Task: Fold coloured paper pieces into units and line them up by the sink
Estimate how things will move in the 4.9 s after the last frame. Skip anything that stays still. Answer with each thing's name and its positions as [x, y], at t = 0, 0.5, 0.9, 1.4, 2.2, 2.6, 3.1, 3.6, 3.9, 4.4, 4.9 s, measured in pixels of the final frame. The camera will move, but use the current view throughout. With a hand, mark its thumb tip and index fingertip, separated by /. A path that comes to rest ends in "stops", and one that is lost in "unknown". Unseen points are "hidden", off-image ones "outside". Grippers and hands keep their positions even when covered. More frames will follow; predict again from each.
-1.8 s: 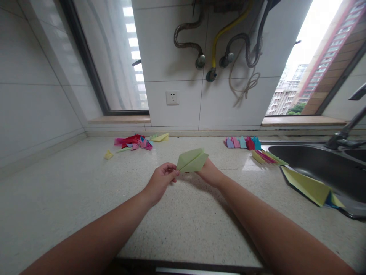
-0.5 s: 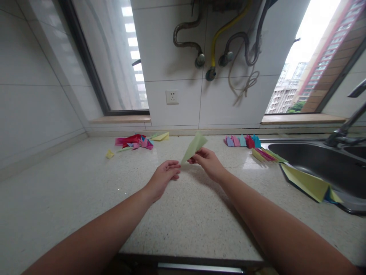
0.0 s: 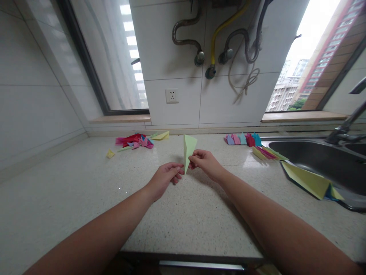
light green paper airplane: [189, 150] [188, 150] [188, 148] [177, 152] [180, 156] [183, 160] [182, 164] [184, 162] [186, 157] [188, 158] [199, 152]
left hand: [181, 168]/[184, 167] [182, 170]/[185, 167] [183, 171]/[184, 168] [183, 169]/[183, 167] [179, 165]/[181, 170] [179, 165]/[180, 165] [180, 166]/[180, 165] [176, 163]/[177, 160] [178, 166]/[178, 161] [179, 167]/[179, 162] [180, 169]/[181, 166]
right hand: [188, 157]/[191, 160] [189, 157]/[192, 159] [190, 157]/[194, 159] [185, 164]/[186, 165] [191, 158]/[191, 161] [194, 156]/[192, 154] [190, 162]/[186, 156] [190, 160]/[186, 160] [192, 156]/[188, 155] [192, 155]/[191, 156] [202, 148]/[201, 146]

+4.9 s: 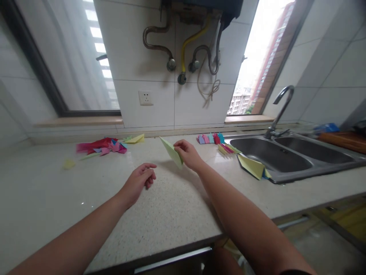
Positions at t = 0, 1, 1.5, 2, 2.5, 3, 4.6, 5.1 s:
light green paper airplane: [173, 152] [249, 157] [250, 158] [249, 156] [249, 157] [248, 157] [250, 168] [253, 167]
left hand: [155, 170]/[157, 167] [158, 174]/[160, 174] stops
right hand: [176, 148]/[175, 147] [257, 156]/[256, 156] [255, 156]/[254, 156] [256, 154]/[253, 154] [255, 157]/[253, 157] [254, 156]/[252, 156] [251, 163]/[251, 159] [176, 156]/[175, 155]

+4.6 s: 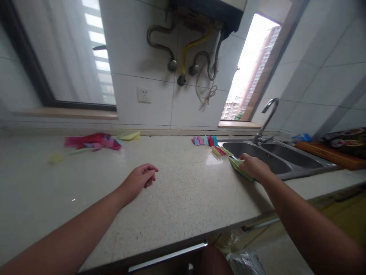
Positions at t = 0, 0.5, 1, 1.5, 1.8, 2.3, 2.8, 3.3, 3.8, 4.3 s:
small magenta folded paper: [115, 146] [115, 146] [115, 146] [119, 145] [123, 148] [153, 165] [157, 167] stops
left hand: [156, 171]/[158, 172] [155, 171]/[157, 172] [130, 160]/[131, 154] [122, 149]/[120, 145] [124, 151]/[125, 148] [154, 165]/[153, 164] [159, 170]/[160, 163] stops
right hand: [241, 165]/[241, 161] [173, 155]/[172, 154] [162, 164]/[160, 161] [162, 164]/[161, 161] [163, 165]/[161, 161] [163, 167]/[161, 159] [162, 172]/[160, 164] [162, 167]/[161, 162] stops

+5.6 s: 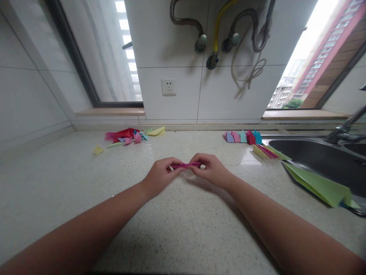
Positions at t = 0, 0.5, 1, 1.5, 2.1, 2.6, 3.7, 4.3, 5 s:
left hand: [185, 169]/[185, 166] [185, 168]/[185, 166] [183, 167]/[183, 164] [185, 167]/[183, 168] [184, 165]/[183, 166] [180, 159]/[182, 166] [184, 169]/[183, 167] stops

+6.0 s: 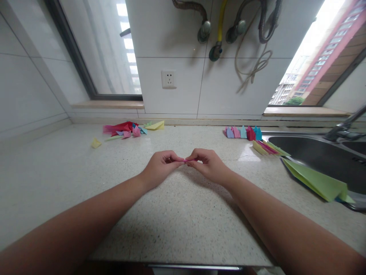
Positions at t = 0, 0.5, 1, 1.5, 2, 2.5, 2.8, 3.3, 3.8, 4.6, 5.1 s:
small magenta folded paper: [185, 160] [184, 159] [185, 157] [184, 158] [184, 157] [181, 154] [182, 154] [184, 154] stops
left hand: [185, 163]/[184, 163] [186, 161]/[186, 159] [181, 158]/[187, 155] [179, 154]/[182, 162] [178, 154]/[178, 166] [185, 160]/[183, 150] [185, 157]/[184, 153] [183, 155]/[183, 153] [184, 155]/[184, 155] [183, 157]/[184, 156] [182, 156]/[186, 154]
right hand: [188, 162]/[188, 164] [190, 160]/[191, 162] [190, 158]/[191, 159] [189, 156]/[189, 157] [190, 156]/[188, 155] [190, 156]/[188, 155] [189, 156]/[187, 157] [188, 155]/[189, 157] [185, 158]/[186, 159] [187, 157]/[189, 160] [188, 153]/[191, 157]

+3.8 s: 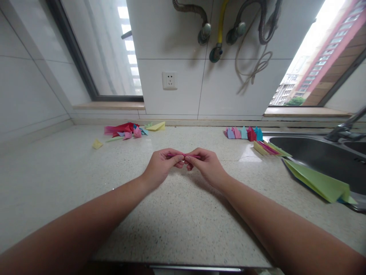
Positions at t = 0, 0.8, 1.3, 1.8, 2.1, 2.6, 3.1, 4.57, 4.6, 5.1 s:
left hand: [185, 156]/[184, 156] [184, 158]/[185, 157] [183, 156]/[187, 154] [183, 157]/[186, 155] [184, 158]/[186, 158] [185, 159]/[181, 163] [184, 158]/[181, 162] [184, 160]/[184, 160] stops

